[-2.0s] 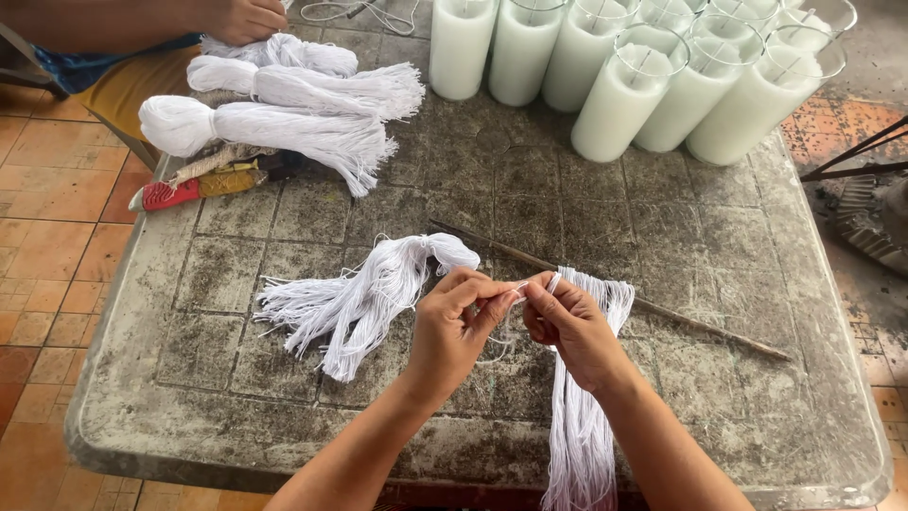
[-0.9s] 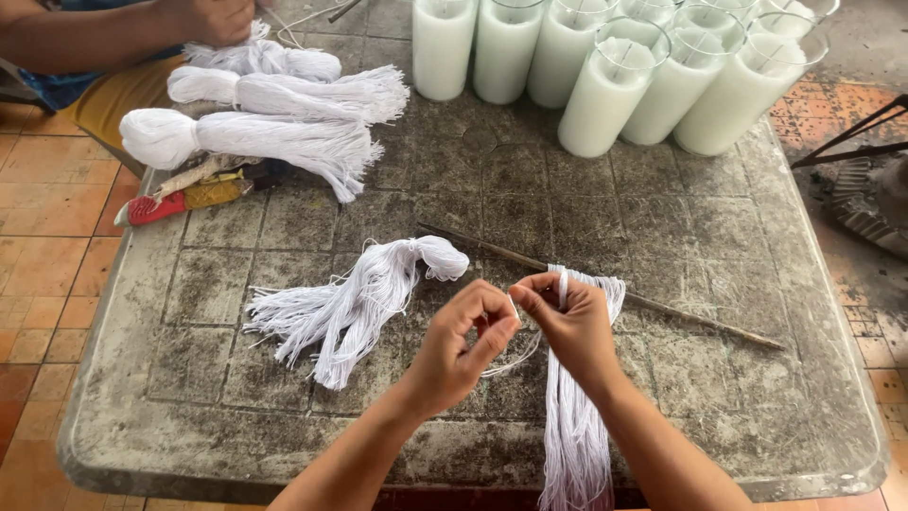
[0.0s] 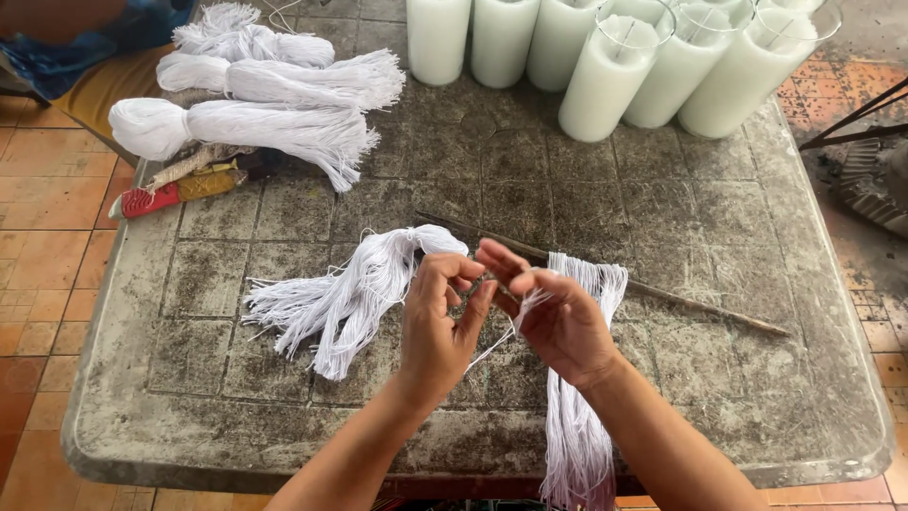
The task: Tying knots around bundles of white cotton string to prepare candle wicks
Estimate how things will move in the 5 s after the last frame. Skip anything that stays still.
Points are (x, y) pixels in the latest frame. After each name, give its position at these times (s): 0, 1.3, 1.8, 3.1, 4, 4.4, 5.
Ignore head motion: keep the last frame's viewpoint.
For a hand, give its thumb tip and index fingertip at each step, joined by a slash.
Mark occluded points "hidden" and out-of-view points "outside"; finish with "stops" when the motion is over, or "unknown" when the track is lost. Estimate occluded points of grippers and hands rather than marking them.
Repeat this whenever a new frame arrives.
loose bundle of white cotton string: (359, 287) (351, 295) (331, 276) (341, 284) stops
small bunch of knotted white wicks: (533, 299) (508, 269) (653, 320) (632, 267) (558, 271) (555, 271) (548, 273)
single white wick string: hidden hidden (497, 282) (546, 257) (506, 274) stops
left hand: (485, 284)/(477, 279) (443, 276)/(449, 256) (354, 251)/(361, 230) (421, 259)/(430, 249) (475, 259)/(488, 244) (501, 277)/(500, 270) (507, 283)/(500, 278)
right hand: (546, 270)/(515, 285) (463, 296)/(473, 272) (720, 324)/(732, 321) (670, 206)/(665, 204) (510, 289)/(508, 285) (507, 288)/(510, 282) (511, 281)/(507, 287)

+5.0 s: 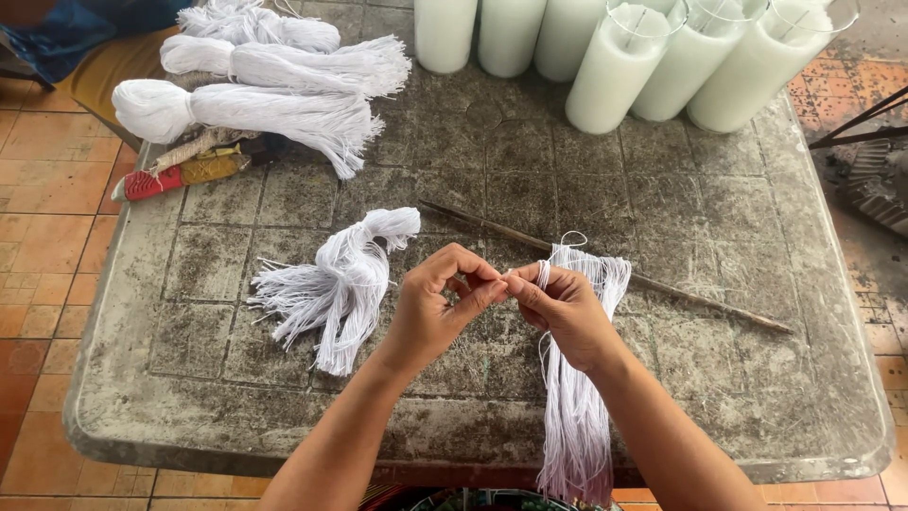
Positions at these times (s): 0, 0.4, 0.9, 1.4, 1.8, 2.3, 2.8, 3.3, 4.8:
small bunch of knotted white wicks: (545, 274) (541, 282) (615, 258) (583, 248) (578, 270) (591, 298) (569, 276) (552, 285) (554, 279)
single white wick string: (505, 278) (502, 285) (539, 277) (493, 248) (518, 278) (501, 307) (497, 292) (505, 294) (496, 299)
left hand: (503, 284)/(496, 279) (497, 284)/(499, 279) (519, 296)/(534, 305) (432, 245)/(432, 247) (506, 290)/(512, 291) (518, 316)/(521, 310) (501, 296)/(497, 291) (496, 287)/(497, 291) (472, 275)/(483, 287)
right hand: (507, 281)/(503, 287) (499, 300)/(497, 294) (557, 254)/(557, 256) (547, 268)/(551, 256) (526, 280)/(524, 271) (524, 329)/(527, 313) (514, 289)/(519, 289) (499, 307)/(509, 298) (522, 286)/(514, 302)

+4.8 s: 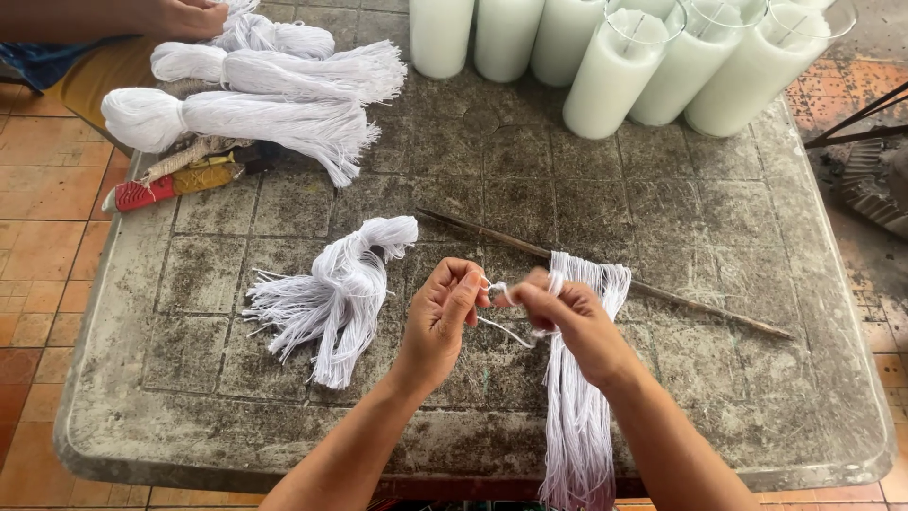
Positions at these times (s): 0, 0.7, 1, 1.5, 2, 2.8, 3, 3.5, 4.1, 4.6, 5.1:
loose bundle of white cotton string: (339, 285) (339, 285) (339, 285) (339, 285) (339, 285) (339, 285) (339, 285) (339, 285) (400, 298) (338, 279) (329, 270)
small bunch of knotted white wicks: (555, 284) (545, 286) (560, 287) (555, 285) (548, 300) (554, 298) (555, 296) (576, 291) (557, 273) (603, 302) (587, 283)
single white wick string: (497, 305) (493, 307) (497, 306) (510, 320) (518, 342) (522, 341) (523, 344) (484, 272) hidden hidden hidden
single white wick string: hidden hidden hidden hidden hidden hidden hidden hidden hidden (517, 235) (516, 270)
left hand: (472, 281)/(483, 293) (471, 275)/(479, 287) (474, 278)/(482, 290) (502, 293)/(498, 298) (504, 296)/(491, 262) (533, 308)/(524, 309) (536, 307)/(517, 301) (387, 221)/(387, 210) (502, 297)/(492, 225) (315, 247)/(316, 226) (492, 276)/(509, 245)
right hand: (523, 291)/(515, 308) (523, 291)/(510, 306) (517, 295)/(515, 305) (518, 303)/(515, 309) (566, 273)/(520, 247) (589, 268)/(531, 245) (588, 266)/(540, 242) (651, 237)/(628, 228) (493, 297)/(508, 266) (715, 232)/(702, 243) (546, 267)/(540, 260)

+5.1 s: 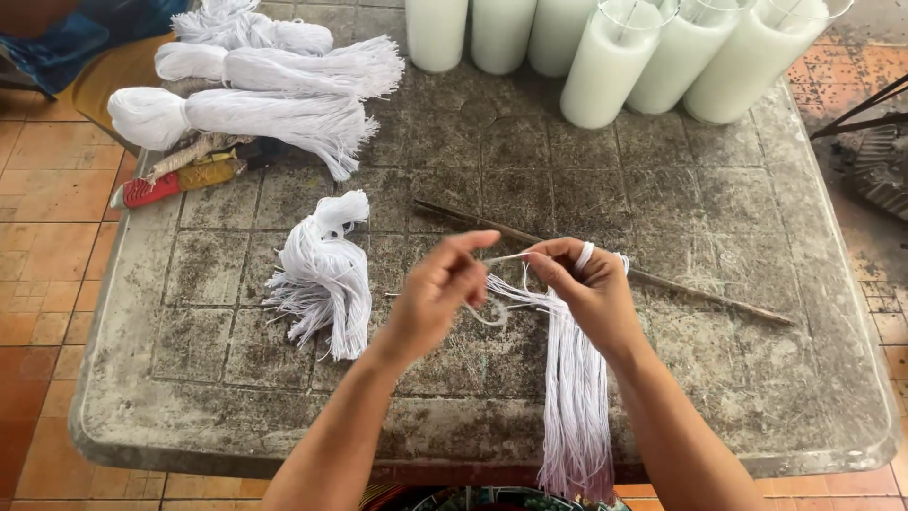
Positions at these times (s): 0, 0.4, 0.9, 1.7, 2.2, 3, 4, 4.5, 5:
small bunch of knotted white wicks: (570, 277) (547, 278) (591, 300) (579, 294) (590, 291) (514, 296) (515, 285) stops
single white wick string: (499, 265) (503, 289) (530, 269) (516, 263) (485, 266) (472, 273) (483, 269) (491, 274) (484, 280)
left hand: (475, 272)/(491, 241) (487, 286)/(503, 277) (492, 309)/(501, 326) (489, 293)/(495, 234) (421, 273)/(420, 252) (412, 295)/(405, 304) (472, 289)/(461, 288) (489, 284)/(482, 284) (469, 264)/(483, 270)
right hand: (529, 262)/(524, 255) (493, 319)/(495, 299) (590, 227)/(588, 231) (556, 238)/(567, 228) (600, 227)/(615, 209) (459, 311)/(447, 297) (468, 302)/(467, 293) (475, 299)/(479, 296) (475, 301)/(479, 301)

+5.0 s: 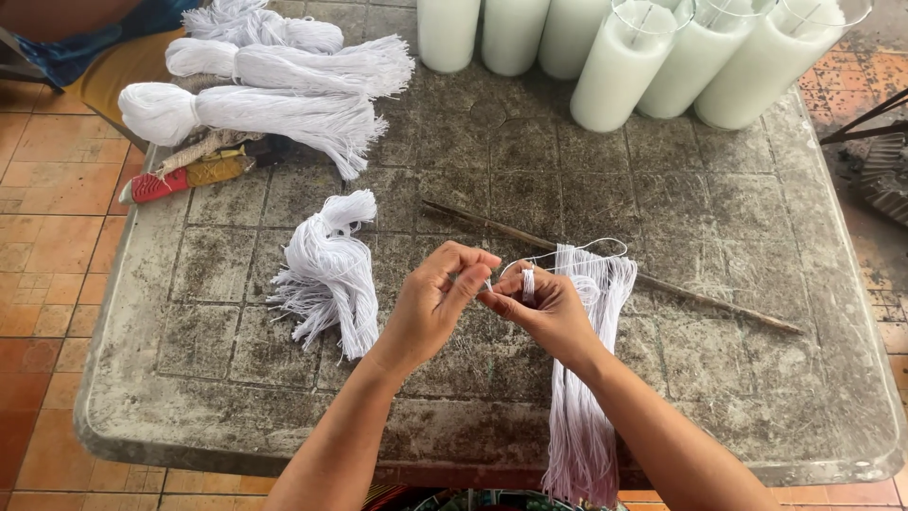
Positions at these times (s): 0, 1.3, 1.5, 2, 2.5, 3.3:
small bunch of knotted white wicks: (529, 284) (557, 264) (574, 262) (561, 274) (563, 265) (543, 260)
single white wick string: (494, 280) (504, 270) (519, 271) (501, 292) (509, 284) (512, 272)
left hand: (481, 264)/(493, 270) (497, 283)/(496, 278) (500, 290)/(509, 292) (499, 288)/(511, 279) (513, 293)/(507, 287) (507, 279)/(503, 276)
right hand: (484, 300)/(488, 301) (507, 280)/(507, 270) (513, 261)/(509, 249) (510, 304)/(517, 298) (510, 274)/(512, 265) (523, 265)/(513, 282)

